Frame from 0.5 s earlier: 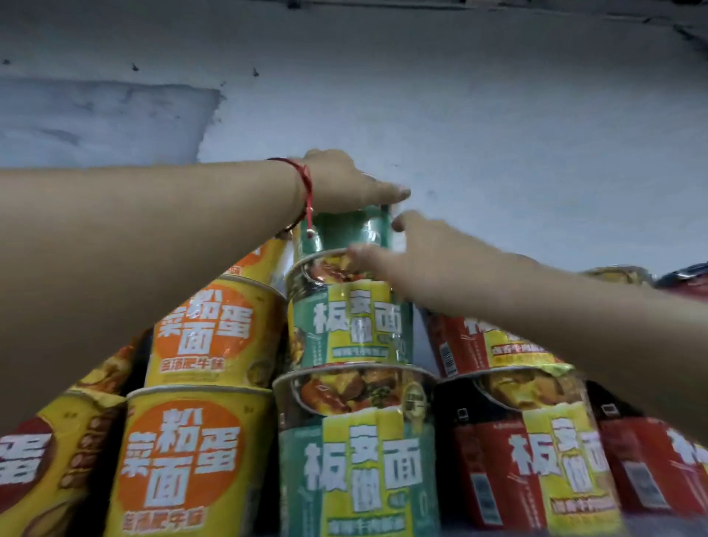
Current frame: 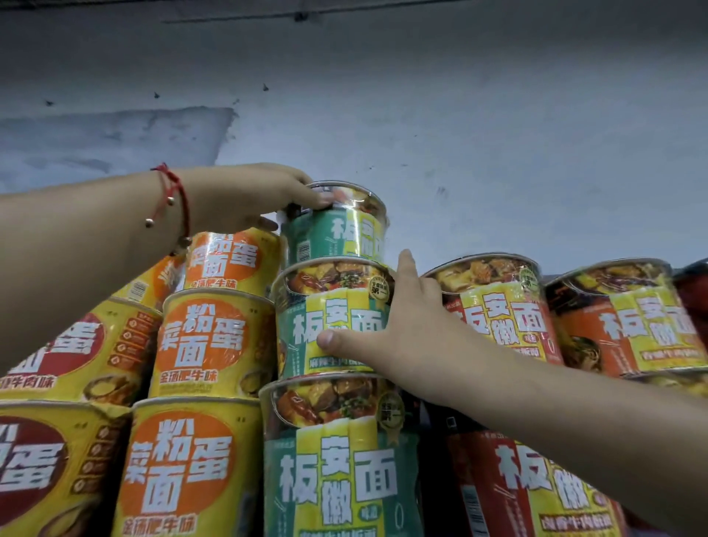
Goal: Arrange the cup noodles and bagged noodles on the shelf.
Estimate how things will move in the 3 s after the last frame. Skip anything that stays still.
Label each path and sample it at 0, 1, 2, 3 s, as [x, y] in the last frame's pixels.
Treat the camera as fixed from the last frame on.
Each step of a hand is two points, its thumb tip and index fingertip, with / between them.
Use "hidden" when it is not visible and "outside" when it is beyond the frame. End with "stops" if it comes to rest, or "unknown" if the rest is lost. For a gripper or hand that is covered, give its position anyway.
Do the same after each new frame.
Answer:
green cup noodle tub: [335, 227] [335, 225] [328, 228] [352, 231]
left hand: [341, 204]/[323, 212] [325, 208]/[318, 212] [347, 260]/[344, 233] [548, 259]/[511, 224]
right hand: [316, 333]/[401, 241] [291, 335]/[372, 299] [283, 419]/[370, 320] [555, 398]/[567, 366]

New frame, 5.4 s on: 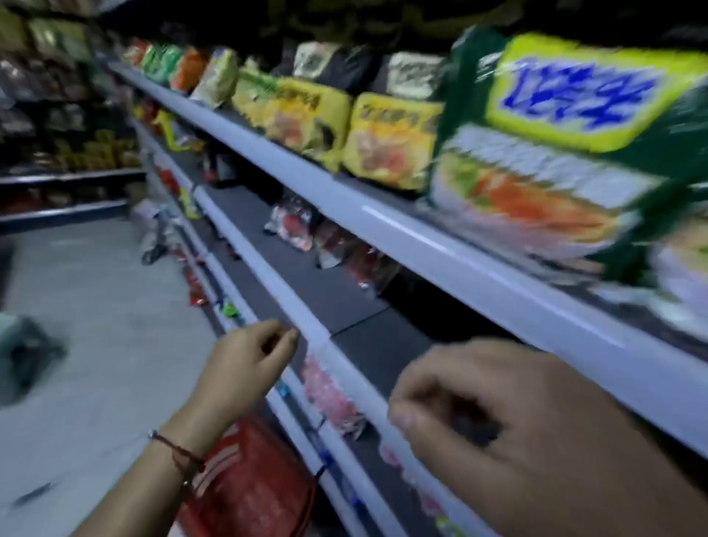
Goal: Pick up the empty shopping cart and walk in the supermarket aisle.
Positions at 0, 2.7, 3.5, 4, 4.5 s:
red plastic shopping basket: [249, 487] [189, 465] hidden hidden hidden
right hand: [424, 380]/[428, 379] outside unknown

